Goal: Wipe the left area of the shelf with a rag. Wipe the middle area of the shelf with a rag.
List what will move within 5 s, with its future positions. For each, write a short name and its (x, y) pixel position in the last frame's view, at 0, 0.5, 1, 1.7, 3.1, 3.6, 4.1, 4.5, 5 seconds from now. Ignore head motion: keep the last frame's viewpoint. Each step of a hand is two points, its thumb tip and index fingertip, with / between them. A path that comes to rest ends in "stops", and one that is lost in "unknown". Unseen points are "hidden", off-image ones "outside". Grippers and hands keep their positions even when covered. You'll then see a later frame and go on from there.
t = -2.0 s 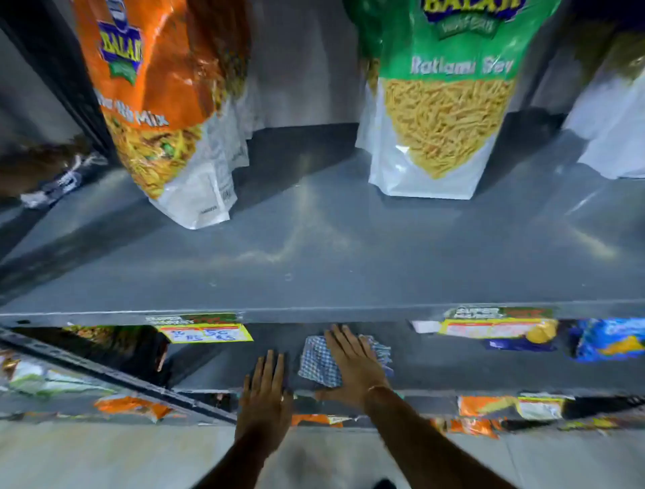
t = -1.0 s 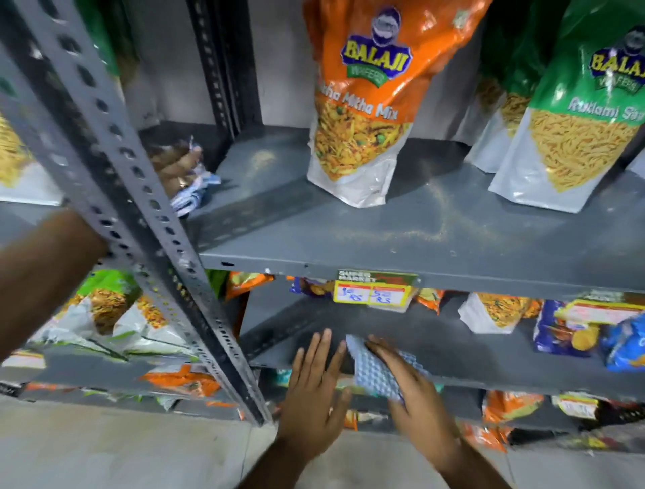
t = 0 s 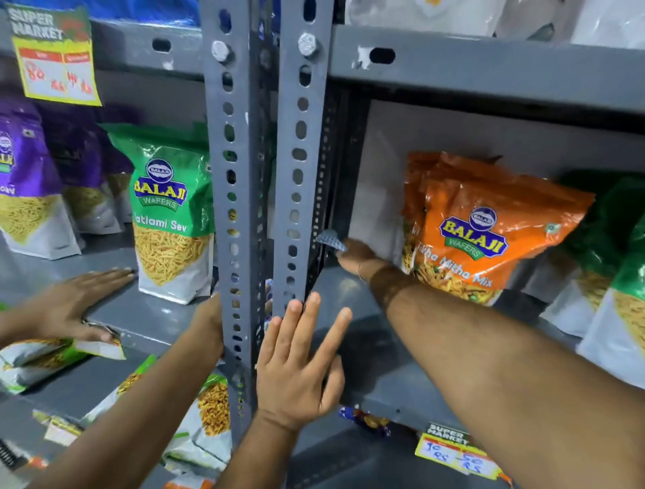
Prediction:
blue checkered rag: (333, 242) (340, 273) (332, 281) (330, 299) (370, 345) (555, 375) (579, 312) (498, 275) (500, 300)
left hand: (334, 352)/(342, 305) (335, 354)/(339, 306) (333, 356)/(331, 314) (337, 358)/(324, 309) (346, 374)/(329, 309) (400, 398)/(396, 332) (424, 369)/(398, 322) (424, 370)/(399, 322) (428, 373)/(407, 321)
right hand: (338, 254)/(340, 252) (325, 276)/(331, 264) (318, 283)/(316, 266) (312, 302)/(312, 281) (342, 364)/(330, 326) (563, 340)/(553, 342) (572, 289)/(562, 280) (495, 289)/(481, 273) (481, 305)/(477, 280)

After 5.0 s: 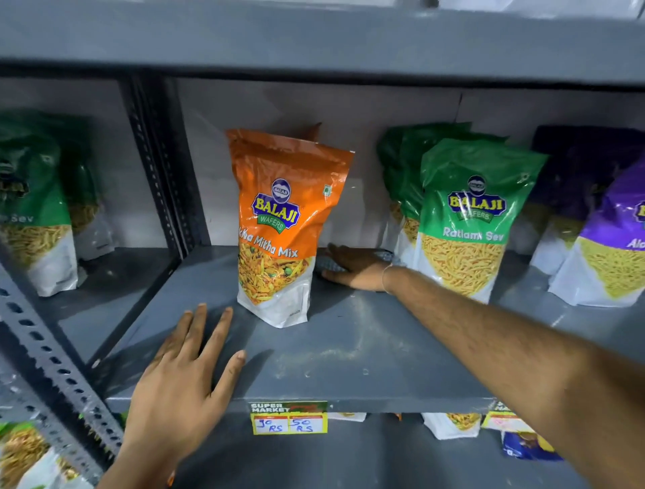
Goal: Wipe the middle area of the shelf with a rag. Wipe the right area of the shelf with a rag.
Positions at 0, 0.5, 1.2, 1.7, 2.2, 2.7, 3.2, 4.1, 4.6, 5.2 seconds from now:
blue checkered rag: (343, 262) (348, 280) (378, 309) (340, 375) (321, 365) (317, 381) (250, 408) (598, 296) (482, 251) (518, 284)
left hand: (238, 356)/(228, 308) (236, 354)/(224, 309) (232, 355)/(225, 315) (218, 348)/(222, 309) (206, 350)/(216, 307) (200, 354)/(215, 309) (194, 350)/(211, 308) (421, 352)/(393, 305) (419, 348)/(395, 304) (418, 350)/(400, 304)
right hand: (319, 272)/(327, 248) (333, 285)/(328, 263) (349, 309)/(345, 285) (290, 393)/(281, 352) (273, 368)/(269, 337) (309, 336)/(300, 335) (261, 434)/(250, 375) (587, 268)/(574, 260) (479, 254)/(469, 249) (496, 289)/(492, 293)

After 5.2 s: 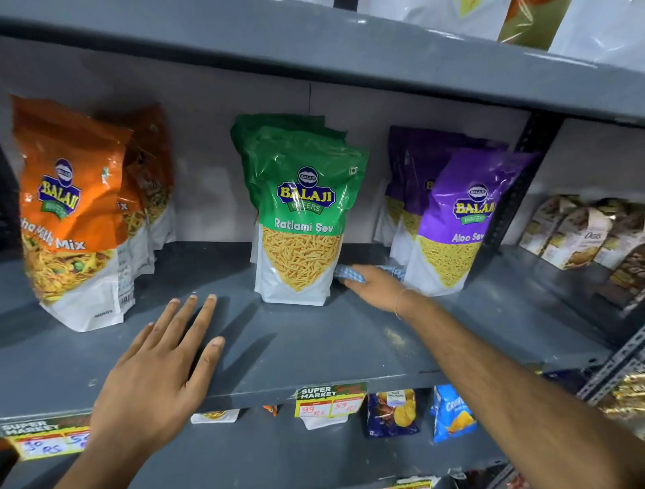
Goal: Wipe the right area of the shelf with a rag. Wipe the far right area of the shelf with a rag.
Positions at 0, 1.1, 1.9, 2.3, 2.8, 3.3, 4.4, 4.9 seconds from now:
blue checkered rag: (363, 274) (382, 324) (368, 358) (342, 344) (314, 332) (288, 334) (498, 346) (540, 245)
left hand: (213, 345)/(212, 298) (213, 345)/(210, 298) (204, 339)/(204, 298) (189, 339)/(183, 298) (177, 330)/(181, 292) (175, 327)/(182, 290) unknown
right hand: (343, 279)/(343, 283) (366, 324)/(355, 296) (339, 346)/(331, 328) (297, 343)/(296, 310) (323, 355)/(306, 318) (254, 341)/(244, 319) (505, 335)/(492, 320) (543, 253)/(532, 250)

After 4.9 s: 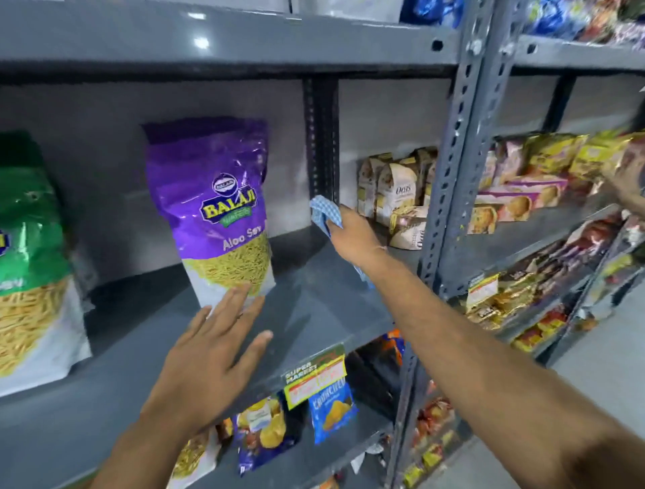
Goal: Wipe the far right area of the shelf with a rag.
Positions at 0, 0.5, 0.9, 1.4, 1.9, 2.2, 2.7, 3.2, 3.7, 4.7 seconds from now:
blue checkered rag: (331, 218) (306, 211) (308, 236) (312, 248) (314, 245) (324, 262) (336, 264) (331, 326) (303, 338) (290, 399)
left hand: (260, 336)/(257, 295) (242, 340)/(229, 294) (235, 352)/(217, 310) (234, 352)/(217, 313) (226, 353)/(218, 312) (227, 353)/(220, 312) (220, 358)/(218, 318) (217, 358)/(216, 316) (212, 356)/(205, 313) (210, 348)/(202, 312)
right hand: (335, 226)/(326, 225) (316, 221)/(312, 214) (273, 239)/(279, 241) (280, 260)/(285, 255) (297, 246)/(294, 245) (290, 275)/(291, 260) (324, 268)/(325, 254) (321, 319)/(314, 301) (272, 362)/(255, 331) (275, 379)/(264, 377)

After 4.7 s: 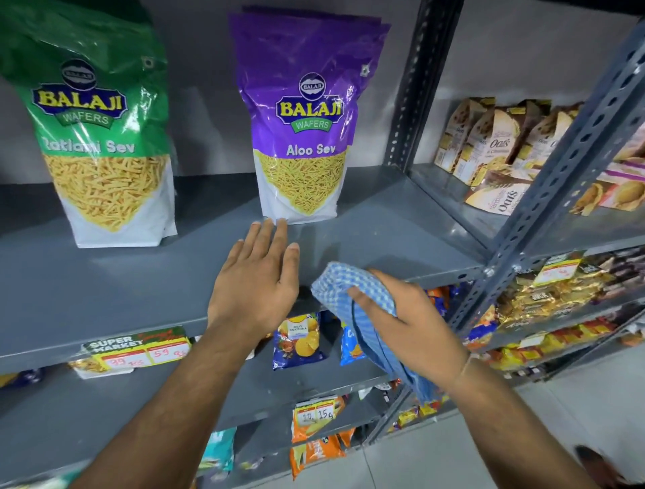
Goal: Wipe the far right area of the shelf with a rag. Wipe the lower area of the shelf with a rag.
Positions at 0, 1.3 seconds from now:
blue checkered rag: (363, 313) (111, 417)
left hand: (293, 250)/(283, 218) (6, 461)/(25, 419)
right hand: (353, 292)/(341, 288) (60, 455)/(94, 413)

